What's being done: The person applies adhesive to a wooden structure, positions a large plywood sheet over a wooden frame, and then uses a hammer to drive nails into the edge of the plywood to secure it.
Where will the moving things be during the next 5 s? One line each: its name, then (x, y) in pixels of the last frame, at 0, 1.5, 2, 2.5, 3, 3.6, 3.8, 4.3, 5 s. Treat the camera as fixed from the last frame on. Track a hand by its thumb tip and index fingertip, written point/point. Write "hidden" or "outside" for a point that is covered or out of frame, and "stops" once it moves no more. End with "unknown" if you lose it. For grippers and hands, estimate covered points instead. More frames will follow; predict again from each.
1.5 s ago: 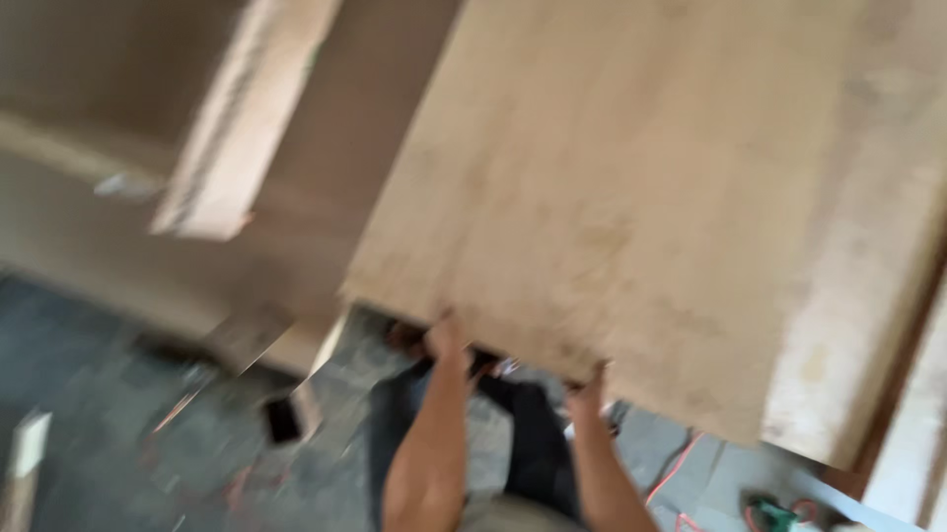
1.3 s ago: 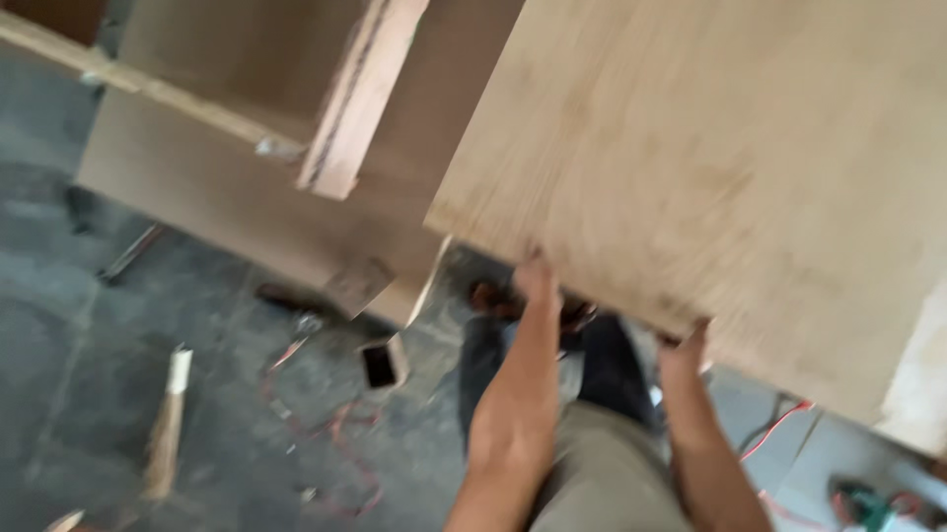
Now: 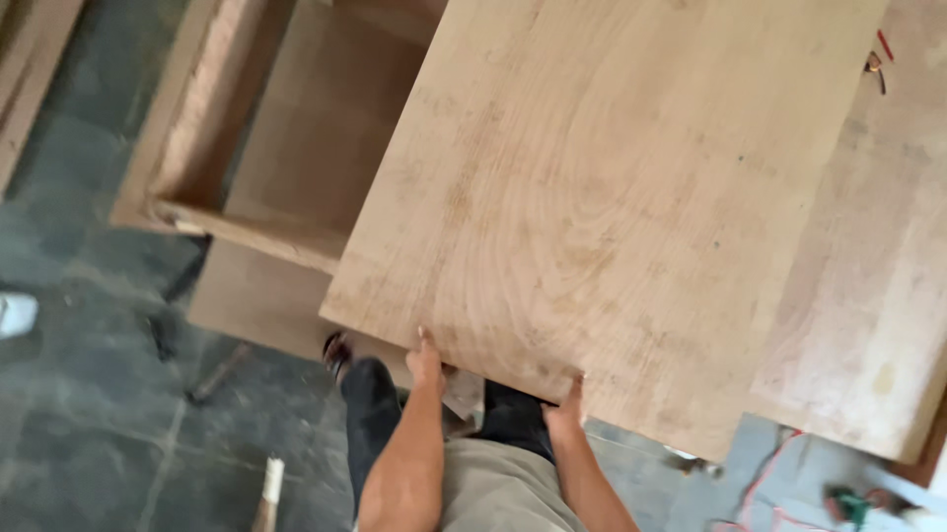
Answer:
large plywood sheet: (599, 199) (385, 209) (380, 213) (371, 213) (379, 187) (390, 151) (369, 183) (353, 207) (357, 212)
left hand: (429, 322)/(435, 333) (262, 267)/(271, 275) (262, 264)/(271, 271) (257, 262)/(268, 271) (204, 260)/(174, 259) (197, 260)/(174, 256) (200, 255)/(177, 254) (191, 254)/(167, 252) (193, 256)/(167, 255)
right hand: (589, 368)/(570, 366) (393, 306)/(399, 307) (392, 301)/(397, 302) (387, 303)/(393, 300) (377, 301)/(386, 299) (368, 294)/(381, 294) (378, 296)/(384, 294) (387, 297)/(387, 299) (384, 298)/(388, 303)

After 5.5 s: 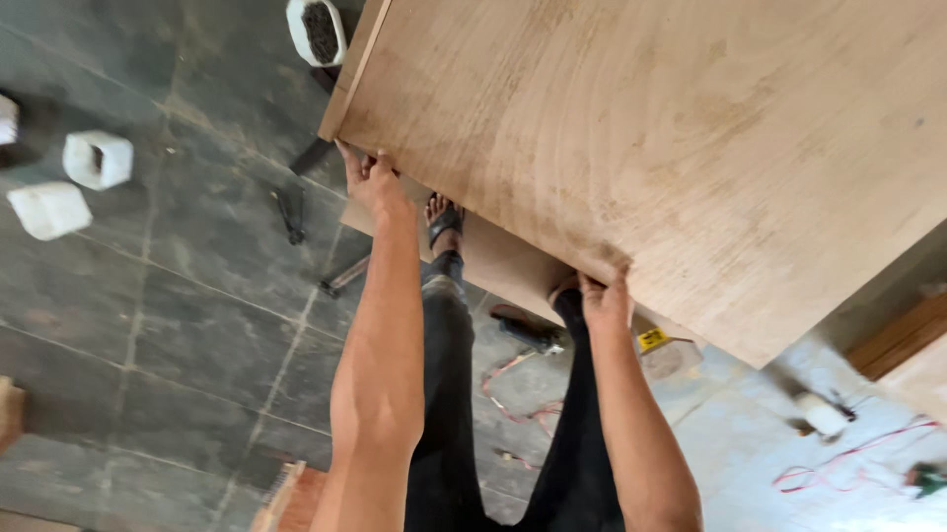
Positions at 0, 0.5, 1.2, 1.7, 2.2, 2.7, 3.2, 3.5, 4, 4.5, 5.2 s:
large plywood sheet: (644, 133) (581, 113) (570, 143) (694, 27) outside outside (592, 65) (639, 44) outside outside outside
left hand: (387, 152)/(341, 138) (406, 148)/(361, 145) (409, 142)/(358, 133) (406, 150)/(399, 141) (400, 149)/(370, 137) (408, 143)/(356, 138) (407, 139)/(345, 136) (408, 136)/(354, 133) (400, 140)/(342, 141) (401, 138)/(347, 138) (397, 150)/(352, 147)
right hand: (624, 257)/(607, 249) (683, 11)/outside outside (543, 7)/outside (530, 17)/outside (533, 5)/outside outside outside (528, 12)/outside (530, 13)/outside (528, 14)/outside

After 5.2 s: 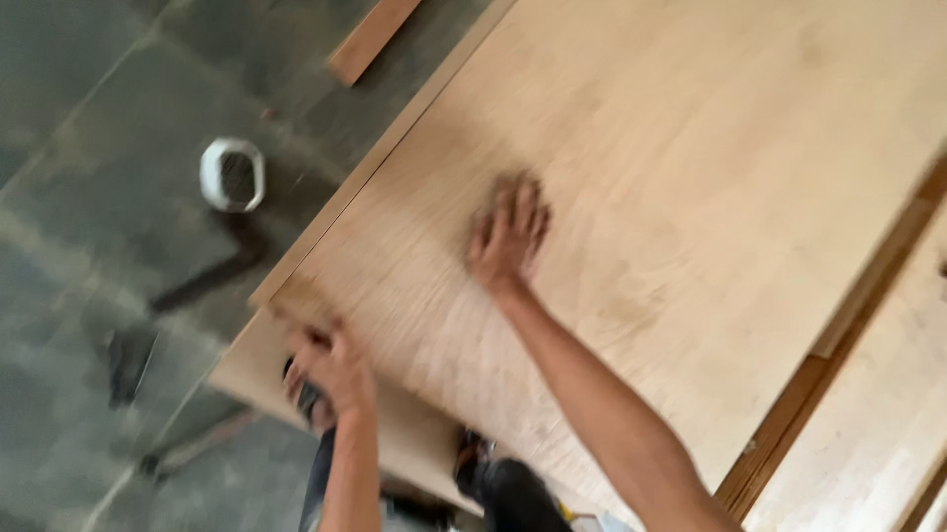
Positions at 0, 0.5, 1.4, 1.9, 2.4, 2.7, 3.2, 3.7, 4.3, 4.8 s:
large plywood sheet: (621, 229) (554, 267) (529, 270) (565, 274) (567, 289) (567, 291) (541, 297) (529, 293) (553, 292) (532, 292)
right hand: (481, 212)/(506, 174) (490, 207)/(515, 169) (538, 178)/(568, 148) (534, 185)/(559, 152) (541, 190)/(565, 156) (538, 191)/(560, 158) (552, 184)/(574, 151) (543, 182)/(564, 148) (522, 177)/(542, 141) (554, 166)/(582, 129)

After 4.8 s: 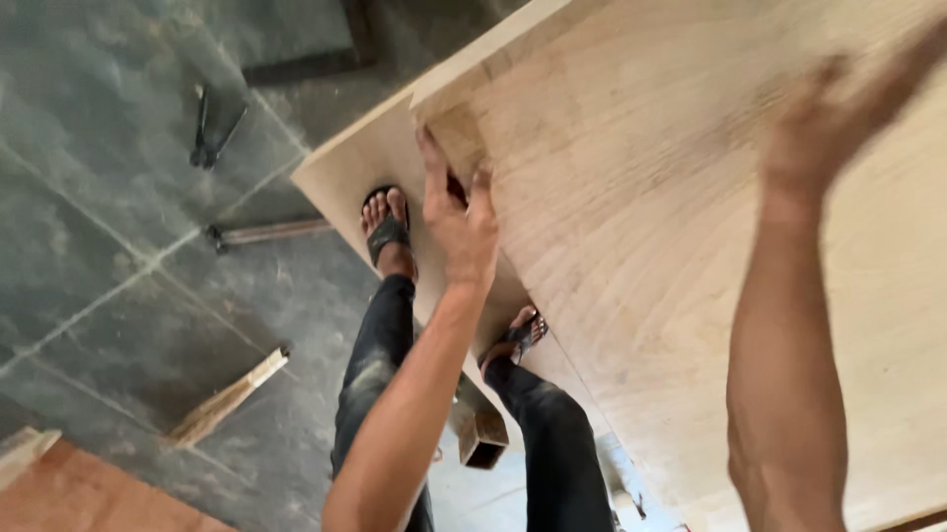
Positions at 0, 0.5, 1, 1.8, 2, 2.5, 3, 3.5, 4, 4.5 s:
large plywood sheet: (703, 229) (680, 197) (673, 200) (685, 236) (695, 227) (694, 234) outside outside stops
left hand: (489, 159)/(423, 118) (485, 167)/(423, 129) (486, 161)/(425, 124) (482, 160)/(418, 122) (483, 160)/(422, 124) (478, 166)/(424, 130) (464, 135)/(396, 102) (512, 295)/(502, 304) (592, 478)/(589, 465) outside
right hand: (815, 74)/(899, 31) (777, 72)/(844, 38) (764, 67)/(829, 28) (754, 65)/(822, 31) (832, 81)/(911, 57) (737, 83)/(809, 51) (639, 261)/(685, 220) (574, 392)/(569, 367) outside/(593, 509) outside

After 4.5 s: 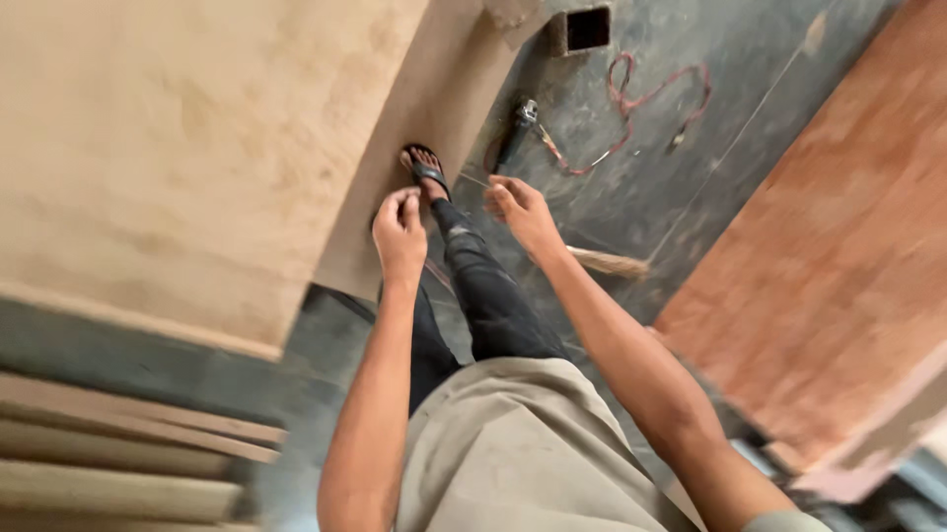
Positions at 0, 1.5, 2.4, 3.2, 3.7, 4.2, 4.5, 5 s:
square wooden nail box: (583, 30) (573, 61) (491, 338) (466, 360) (489, 380) (417, 310) (322, 167) outside
hammer with wooden handle: (443, 282) (443, 282) (443, 282) (443, 282) (461, 269) (517, 193) (510, 0) outside
left hand: (413, 196)/(416, 191) (535, 164)/(527, 163) (508, 355)/(504, 358) (487, 365)/(491, 362) (506, 374)/(508, 373) (430, 325)/(428, 319) (347, 197)/(339, 192) outside
right hand: (498, 186)/(490, 180) (582, 53)/(568, 67) (497, 304)/(486, 266) (455, 268)/(441, 263) (460, 267)/(460, 264) (529, 212)/(530, 190) (530, 39)/(539, 23) outside

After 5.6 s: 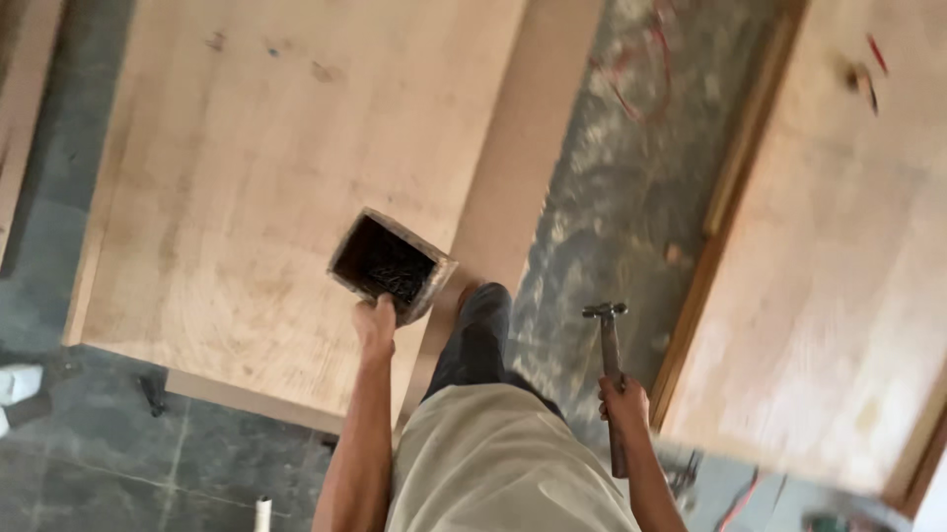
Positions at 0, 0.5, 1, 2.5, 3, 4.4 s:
square wooden nail box: (389, 267) (449, 46) outside outside stops
hammer with wooden handle: (613, 381) (690, 27) outside outside outside outside
left hand: (384, 290)/(383, 296) (451, 74)/(450, 93) outside outside outside outside
right hand: (601, 371)/(605, 375) (677, 39)/(679, 56) outside outside outside outside

